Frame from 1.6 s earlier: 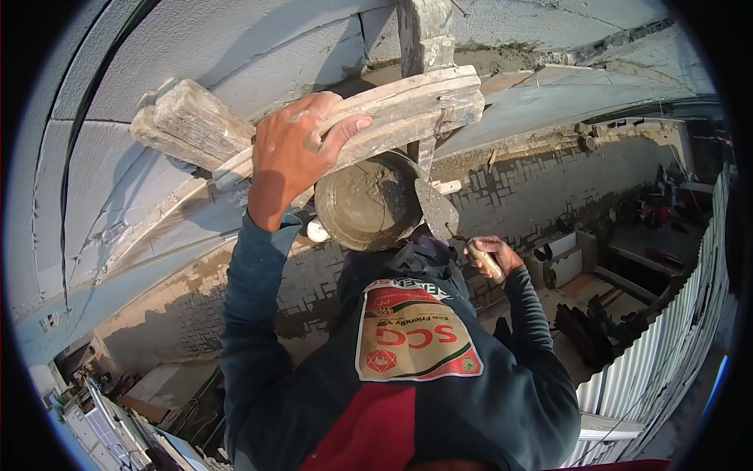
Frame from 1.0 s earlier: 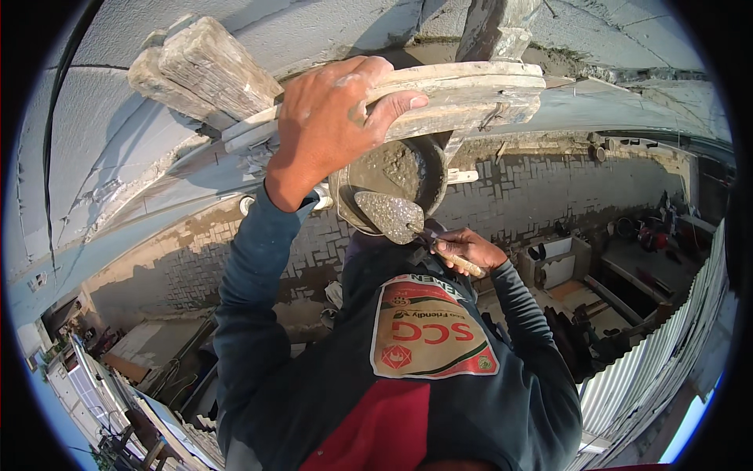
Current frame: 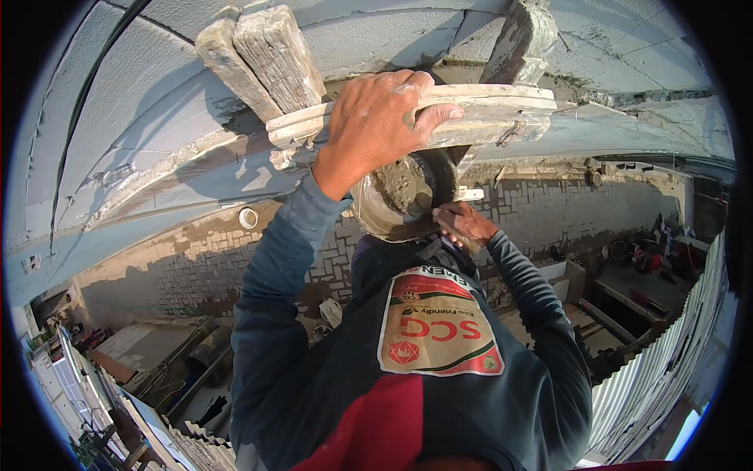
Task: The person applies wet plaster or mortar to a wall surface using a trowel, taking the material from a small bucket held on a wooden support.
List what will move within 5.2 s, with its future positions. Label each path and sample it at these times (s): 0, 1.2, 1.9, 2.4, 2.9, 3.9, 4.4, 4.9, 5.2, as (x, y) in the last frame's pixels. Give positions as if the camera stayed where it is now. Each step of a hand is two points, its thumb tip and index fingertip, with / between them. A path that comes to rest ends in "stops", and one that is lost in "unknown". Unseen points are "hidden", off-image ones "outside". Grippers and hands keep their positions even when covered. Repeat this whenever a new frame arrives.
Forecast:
steel trowel with wooden handle: (419, 204) (613, 194) (562, 75) (559, 75) (597, 101) (504, 206) (416, 201) (412, 207) (421, 206)
left hand: (457, 114)/(425, 89) (432, 108)/(403, 87) (426, 109)/(401, 86) (425, 106)/(401, 85) (427, 106)/(402, 86) (444, 110)/(412, 88) (453, 113)/(417, 85) stops
right hand: (445, 207)/(439, 214) (625, 219)/(610, 225) (583, 72)/(582, 79) (586, 76)/(583, 83) (598, 91)/(591, 91) (529, 242)/(531, 239) (427, 209)/(427, 209) (434, 213)/(435, 225) (445, 216)/(449, 231)

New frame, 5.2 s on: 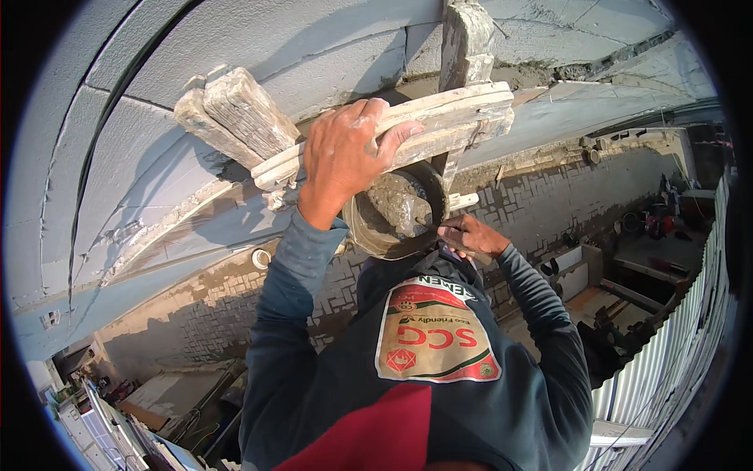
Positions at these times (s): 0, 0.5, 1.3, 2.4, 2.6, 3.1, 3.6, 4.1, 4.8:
steel trowel with wooden handle: (416, 220) (469, 225) (586, 173) (528, 68) (525, 67) (557, 74) (554, 98) (580, 96) (577, 102)
left hand: (417, 127)/(382, 110) (411, 124)/(380, 108) (403, 125)/(373, 108) (394, 126)/(366, 109) stops
right hand: (441, 226)/(448, 239) (497, 244)/(499, 268) (602, 193)/(586, 203) (527, 51)/(519, 59) (523, 48)/(516, 56) (555, 70)/(544, 67) (564, 113)/(547, 104) (587, 107)/(572, 103) (582, 114)/(566, 112)

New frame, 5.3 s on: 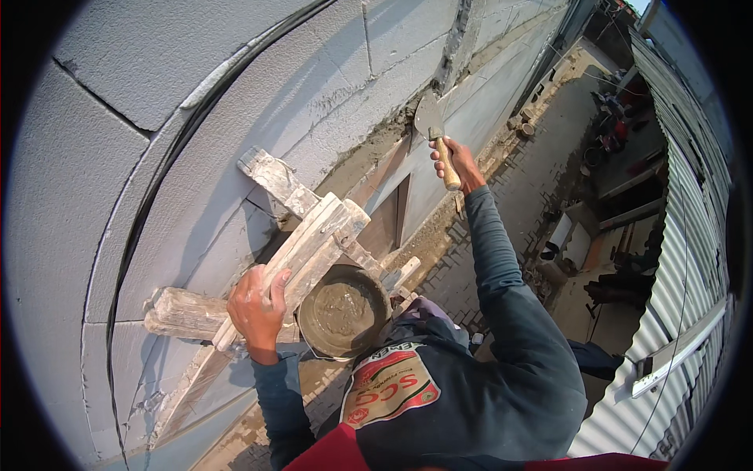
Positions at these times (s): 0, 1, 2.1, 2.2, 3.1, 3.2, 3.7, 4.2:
steel trowel with wooden handle: (433, 128) (373, 283) (368, 308) (370, 307) (432, 95) (428, 94) (427, 104) (442, 118)
right hand: (446, 134)/(430, 142) (411, 287)/(418, 277) (386, 299)/(403, 307) (392, 298)/(408, 306) (468, 108)/(467, 99) (451, 97)/(445, 84) (449, 108)/(441, 94) (462, 131)/(457, 118)

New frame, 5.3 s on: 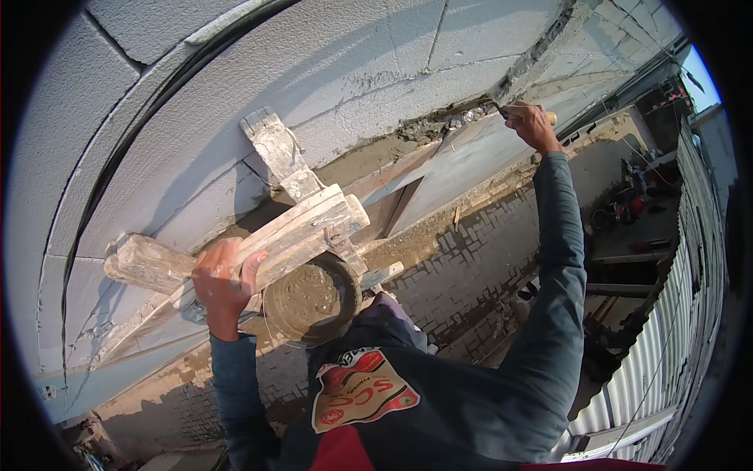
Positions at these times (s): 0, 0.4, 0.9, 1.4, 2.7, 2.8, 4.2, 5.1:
steel trowel with wooden handle: (484, 111) (483, 105) (459, 117) (466, 126) (423, 194) (432, 191) (410, 191) (442, 134)
right hand: (510, 119)/(506, 107) (504, 118)/(500, 104) (474, 128)/(469, 112) (480, 157)/(479, 150) (435, 203)/(431, 221) (440, 202)/(435, 220) (418, 199)/(416, 214) (452, 129)/(445, 126)

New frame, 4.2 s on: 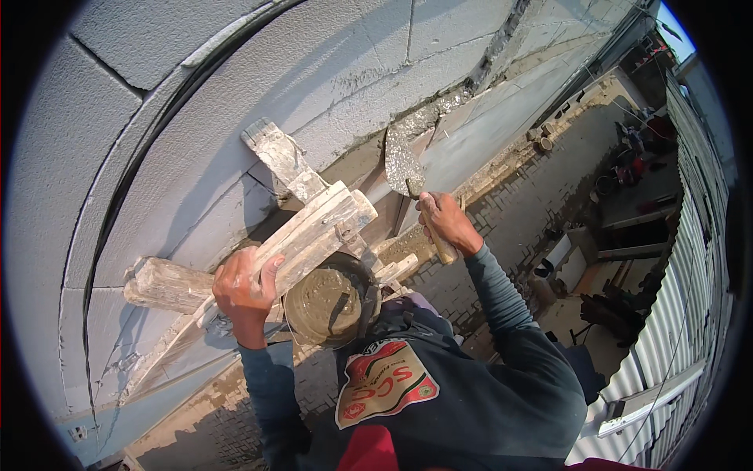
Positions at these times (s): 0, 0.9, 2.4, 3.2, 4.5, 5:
steel trowel with wooden handle: (409, 181) (430, 122) (419, 169) (426, 147) (428, 153) (429, 156)
right hand: (418, 188)/(419, 203) (440, 116)/(432, 114) (432, 178)/(422, 182) (433, 141)/(434, 141) (429, 150)/(430, 149) (435, 156)/(434, 156)

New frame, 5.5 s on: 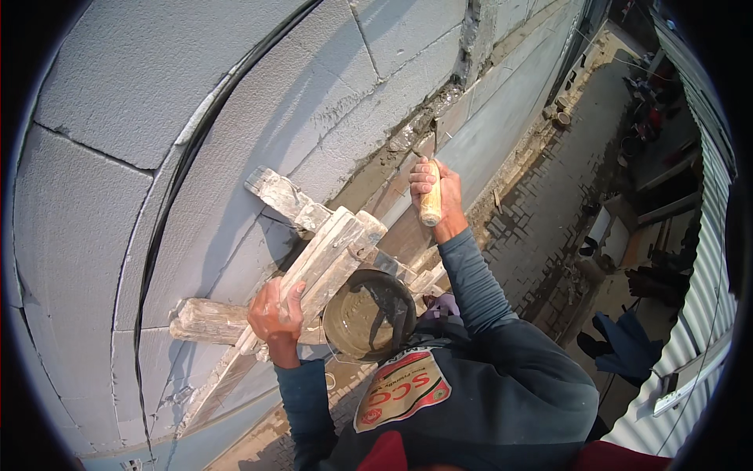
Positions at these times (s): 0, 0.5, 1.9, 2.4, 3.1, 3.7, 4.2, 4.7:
steel trowel with wooden handle: (428, 158) (434, 154) (480, 142) (474, 139) (469, 138) (477, 136) (476, 125) (476, 124)
right hand: (433, 153)/(429, 154) (450, 163)/(449, 164) (492, 166)/(500, 169) (488, 158)/(489, 145) (479, 156)/(483, 144) (483, 154)/(487, 143) (487, 144)/(491, 134) (498, 127)/(501, 125)

